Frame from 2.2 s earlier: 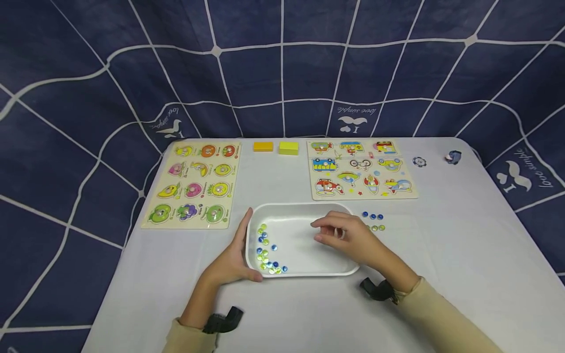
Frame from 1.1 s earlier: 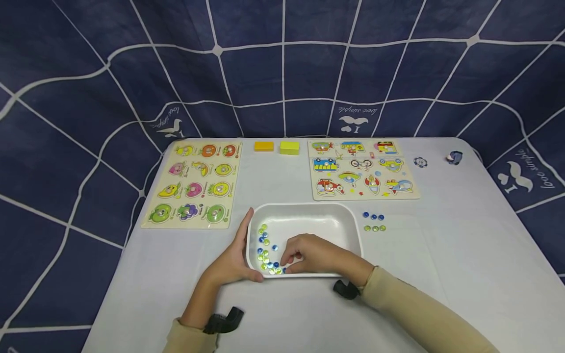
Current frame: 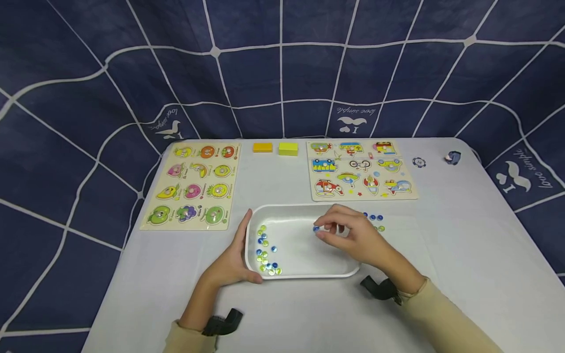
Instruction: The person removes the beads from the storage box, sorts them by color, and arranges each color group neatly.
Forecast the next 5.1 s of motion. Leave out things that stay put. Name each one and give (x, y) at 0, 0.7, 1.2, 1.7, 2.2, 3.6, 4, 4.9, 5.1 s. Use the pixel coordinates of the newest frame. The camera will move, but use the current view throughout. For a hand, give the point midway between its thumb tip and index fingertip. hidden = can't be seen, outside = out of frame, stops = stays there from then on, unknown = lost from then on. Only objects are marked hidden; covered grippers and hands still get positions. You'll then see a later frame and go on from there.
blue glass bead: (316, 228) (385, 211) (388, 215) (387, 216) hidden (387, 217) stops
right hand: (315, 235) (385, 216) (388, 218) (389, 218) (373, 206) (262, 255) (261, 262) (259, 266) (259, 266)

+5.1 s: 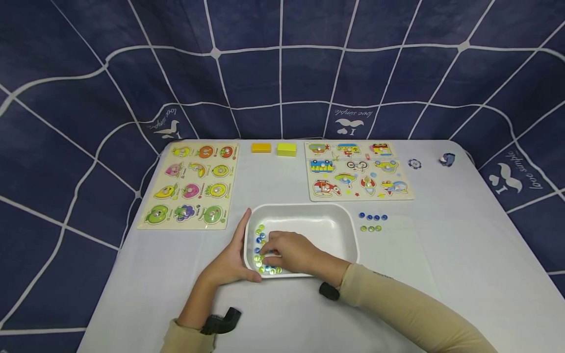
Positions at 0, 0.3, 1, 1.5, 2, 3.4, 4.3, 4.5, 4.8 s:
green glass bead: (262, 256) (263, 253) (310, 227) (376, 215) (387, 225) hidden (385, 227) stops
right hand: (258, 264) (258, 260) (308, 233) (376, 220) (388, 229) (294, 204) (259, 236) stops

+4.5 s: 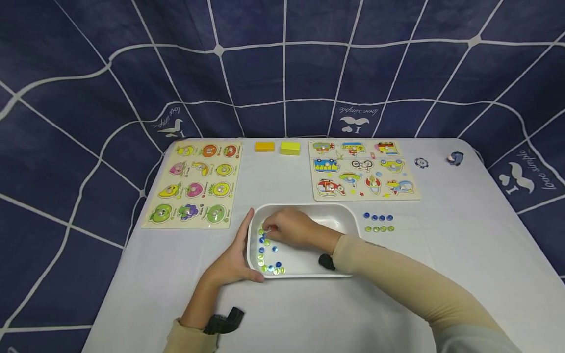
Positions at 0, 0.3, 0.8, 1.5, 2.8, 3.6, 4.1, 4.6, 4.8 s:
blue glass bead: (265, 235) (263, 236) (260, 233) (330, 201) (398, 216) stops
green glass bead: (260, 231) (260, 231) (260, 231) (260, 231) (260, 231) (260, 231) (260, 231) (260, 231) (273, 220)
right hand: (261, 238) (261, 240) (258, 239) (330, 207) (401, 220) (333, 202) (274, 220) (266, 226) (266, 225)

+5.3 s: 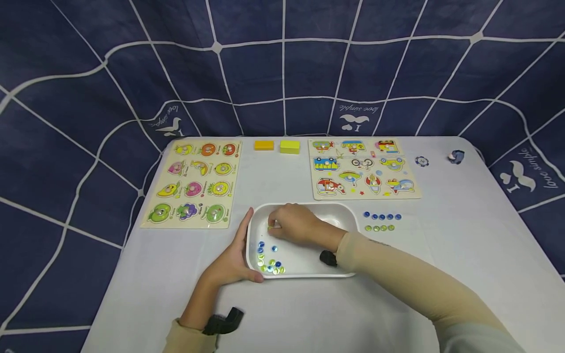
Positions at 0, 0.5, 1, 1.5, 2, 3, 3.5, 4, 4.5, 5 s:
green glass bead: (271, 224) (303, 214) (391, 212) (404, 224) (401, 228) stops
green glass bead: (286, 221) (286, 221) (286, 221) (286, 221) (286, 221) (286, 221) (286, 221) (286, 221) (284, 222) (287, 204)
right hand: (265, 232) (301, 221) (390, 217) (404, 229) (403, 231) (301, 213) (280, 222) (285, 223) (278, 229) (284, 210)

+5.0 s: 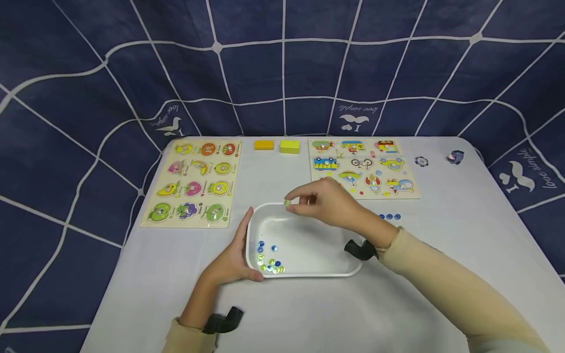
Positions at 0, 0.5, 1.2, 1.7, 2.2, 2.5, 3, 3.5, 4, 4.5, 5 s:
green glass bead: (287, 203) (375, 198) (409, 225) stops
blue glass bead: (261, 243) (261, 243) (261, 243) (261, 243) (261, 243) (261, 243) (261, 243) (261, 243) (259, 244) (266, 234) (338, 205)
right hand: (284, 209) (376, 204) (411, 231) (410, 229) (359, 202) (297, 213) (261, 240) (256, 245) (254, 249) (263, 239) (339, 210)

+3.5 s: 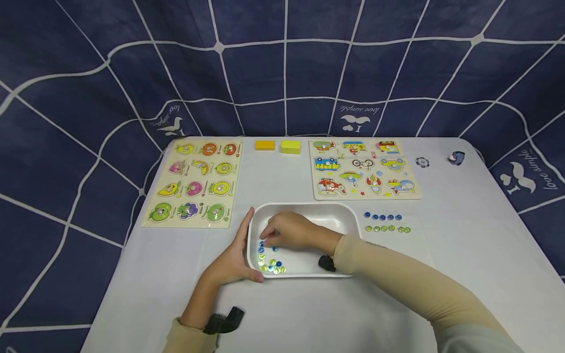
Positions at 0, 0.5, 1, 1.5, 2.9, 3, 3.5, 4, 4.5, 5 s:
blue glass bead: (262, 243) (260, 244) (267, 234) (340, 205) (407, 218) stops
right hand: (258, 245) (255, 249) (264, 239) (340, 210) (400, 202) (389, 197) (299, 213) (274, 243) (273, 254) (270, 253)

